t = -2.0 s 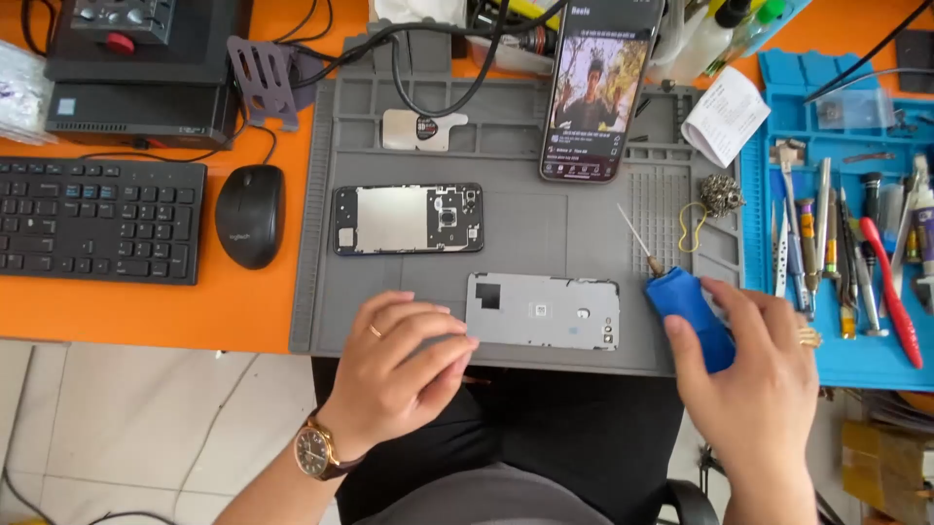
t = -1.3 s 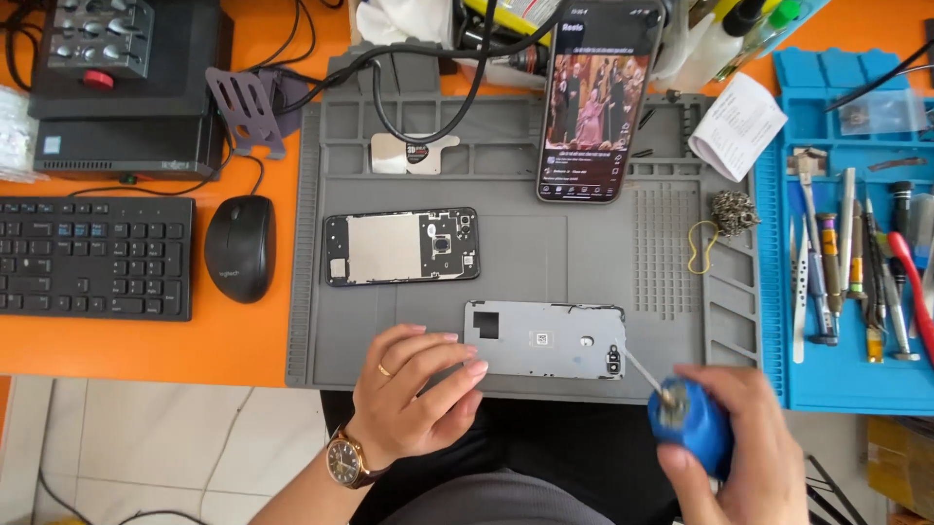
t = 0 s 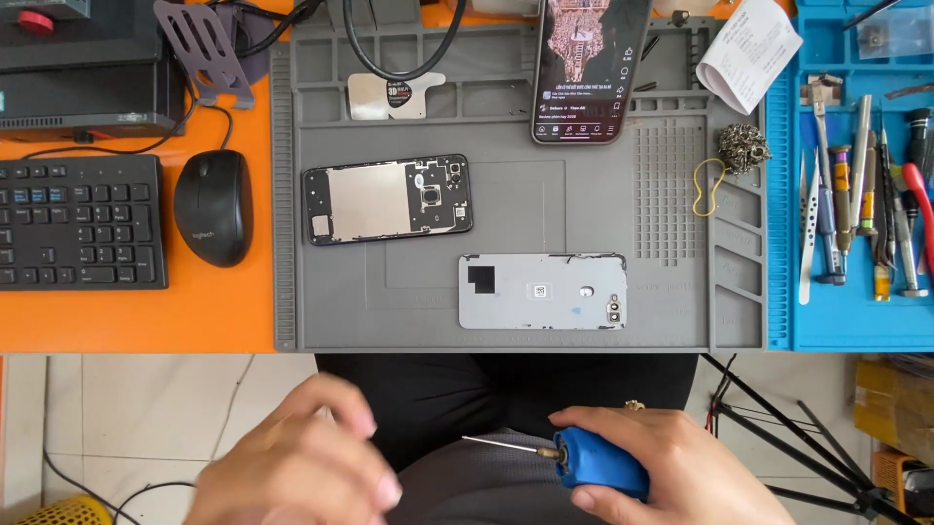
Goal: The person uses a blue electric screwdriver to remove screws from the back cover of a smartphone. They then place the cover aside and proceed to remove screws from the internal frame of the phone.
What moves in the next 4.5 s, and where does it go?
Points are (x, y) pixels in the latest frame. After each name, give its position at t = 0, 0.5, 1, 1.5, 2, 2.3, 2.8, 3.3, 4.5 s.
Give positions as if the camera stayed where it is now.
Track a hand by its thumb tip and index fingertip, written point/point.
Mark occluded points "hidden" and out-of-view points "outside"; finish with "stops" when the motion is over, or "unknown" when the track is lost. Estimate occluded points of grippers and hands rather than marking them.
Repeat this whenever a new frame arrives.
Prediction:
blue electric screwdriver: (588, 458) (569, 453) (586, 470) (583, 474) (591, 470) (599, 470) (637, 440) (634, 434) (753, 400)
gray phone back cover: (541, 292) (541, 292) (541, 292) (541, 292) (541, 292) (541, 292) (541, 292) (541, 292) (567, 359)
right hand: (569, 493)/(552, 417) (548, 483)/(531, 416) (580, 514)/(541, 421) (563, 509)/(536, 427) (571, 511)/(551, 423) (582, 510)/(561, 416) (614, 472)/(603, 389) (613, 465)/(604, 384) (777, 417)/(716, 345)

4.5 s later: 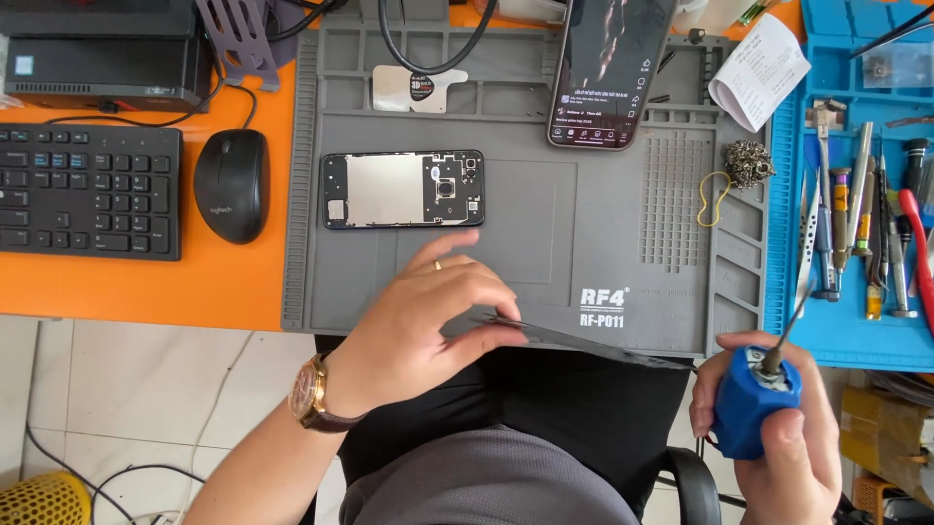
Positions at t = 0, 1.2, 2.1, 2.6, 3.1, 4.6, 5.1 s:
blue electric screwdriver: (757, 394) (713, 407) (685, 495) (669, 515) (682, 517) (683, 501) (686, 491)
gray phone back cover: (581, 343) (514, 311) (506, 316) stops
left hand: (523, 339)/(509, 318) (527, 392)/(554, 328) (624, 424)/(649, 417) (629, 430)/(652, 434) (640, 444)/(665, 439) (549, 418)/(554, 409) (527, 453)/(525, 454)
right hand: (782, 407)/(722, 343) (692, 442)/(630, 351) (654, 523)/(633, 443) (635, 446)/(627, 452) (658, 436)/(642, 465) (669, 515)/(631, 382) (634, 506)/(590, 418)

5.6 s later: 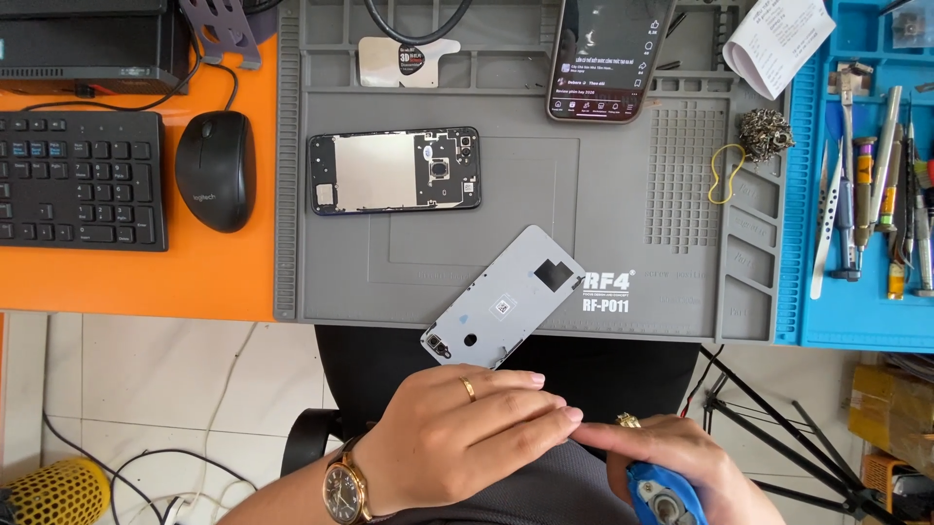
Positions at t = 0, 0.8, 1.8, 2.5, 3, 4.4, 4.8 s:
blue electric screwdriver: (664, 497) (590, 510) (636, 429) (645, 406) (713, 386) (623, 406) (612, 383)
gray phone back cover: (504, 303) (504, 303) (498, 306) (497, 315) (559, 396) (461, 314) (489, 328)
left hand: (558, 418)/(569, 412) (533, 392)/(540, 388) (448, 381)/(442, 381) (473, 347)/(501, 325) (552, 449)/(569, 443) (422, 292)/(499, 241) (460, 291)/(556, 290)
right hand: outside/(569, 422) outside/(537, 397) (585, 453)/(568, 385) (591, 421)/(587, 379) (673, 394)/(667, 357) (589, 437)/(610, 383) (577, 398)/(616, 359)

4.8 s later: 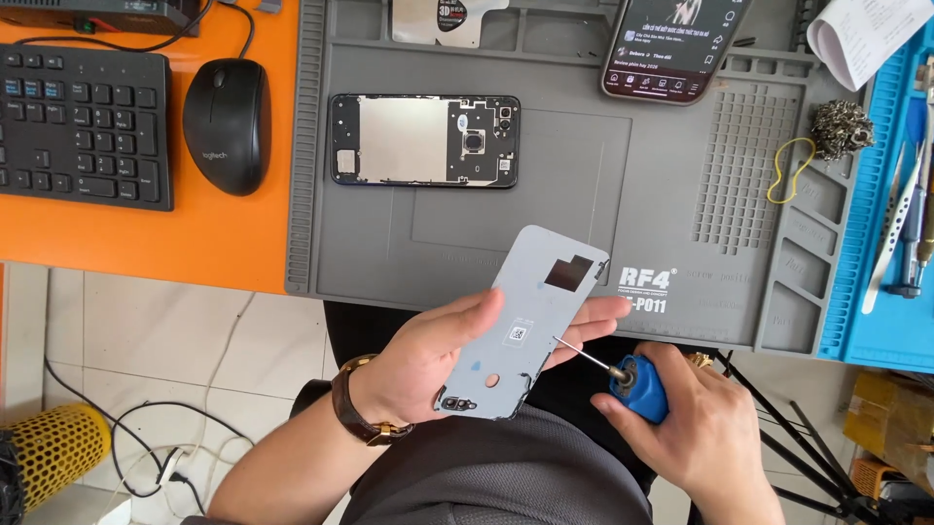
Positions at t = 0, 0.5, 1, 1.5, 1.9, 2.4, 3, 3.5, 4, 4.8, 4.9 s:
gray phone back cover: (521, 325) (517, 317) (521, 324) (520, 323) (526, 315) (531, 301) (525, 290) (517, 287) (514, 291) (530, 303) (529, 302)
left hand: (502, 289)/(602, 293) (497, 273)/(593, 281) (499, 284)/(602, 281) (500, 282)/(597, 275) (502, 270)/(601, 257) (507, 250)/(606, 242) (493, 244)/(597, 233) (481, 244)/(573, 231) (480, 249)/(569, 233) (501, 261)/(589, 259) (499, 259)/(591, 258)
right hand: (598, 398)/(642, 361) (599, 398)/(641, 360) (599, 398)/(636, 361) (598, 398)/(636, 360) (587, 401)/(625, 365) stops

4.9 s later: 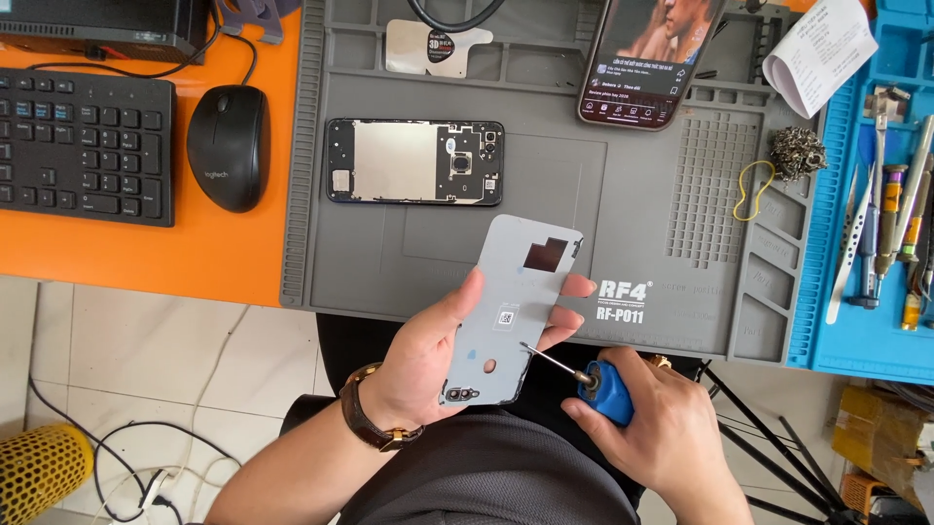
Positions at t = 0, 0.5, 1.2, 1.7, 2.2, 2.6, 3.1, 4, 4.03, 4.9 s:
blue electric screwdriver: (604, 389) (605, 392) (600, 392) (604, 393) (599, 395) (592, 392) (594, 392) (584, 392) (584, 392) (606, 399)
gray phone back cover: (509, 312) (492, 291) (497, 278) (494, 273) (475, 259) (460, 255) (464, 255) (474, 240) (474, 240) (462, 252)
left hand: (481, 271)/(566, 270) (449, 246)/(541, 235) (457, 231)/(546, 224) (448, 225)/(538, 216) (417, 225)/(509, 198) (392, 244)/(471, 188) (395, 252)/(486, 190) (407, 255)/(483, 185) (407, 255)/(481, 184) (390, 295)/(421, 171)
right hand: (570, 403)/(605, 370) (572, 410)/(608, 369) (567, 411)/(602, 364) (570, 412)/(603, 369) (566, 412)/(600, 371) (559, 404)/(596, 370) (562, 404)/(593, 368) (552, 409)/(583, 371) (552, 409)/(583, 371) (587, 424)/(584, 386)

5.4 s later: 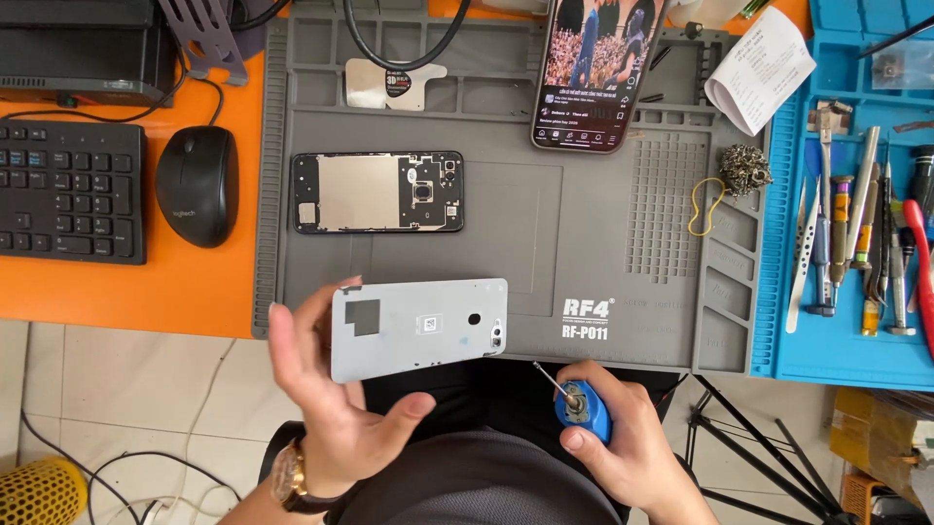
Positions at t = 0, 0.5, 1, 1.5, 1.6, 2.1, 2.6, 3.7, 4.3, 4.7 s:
blue electric screwdriver: (581, 410) (582, 409) (604, 404) (603, 414) (604, 415) (601, 415) (588, 420) (583, 424) (575, 424) (568, 426)
left hand: (419, 397)/(274, 311) (439, 387)/(416, 311) (412, 337)/(430, 322) (423, 345)/(434, 321) (426, 348)/(436, 322) (424, 349)/(436, 321) (431, 353)/(436, 321) (438, 355)/(437, 322) (435, 351)/(436, 321) (431, 351)/(436, 322)
right hand: (566, 431)/(559, 399) (559, 426)/(568, 400) (572, 406)/(613, 390) (568, 412)/(615, 395) (569, 414)/(618, 396) (567, 414)/(617, 398) (551, 421)/(598, 403) (543, 425)/(591, 406) (539, 426)/(589, 407) (532, 430)/(580, 408)

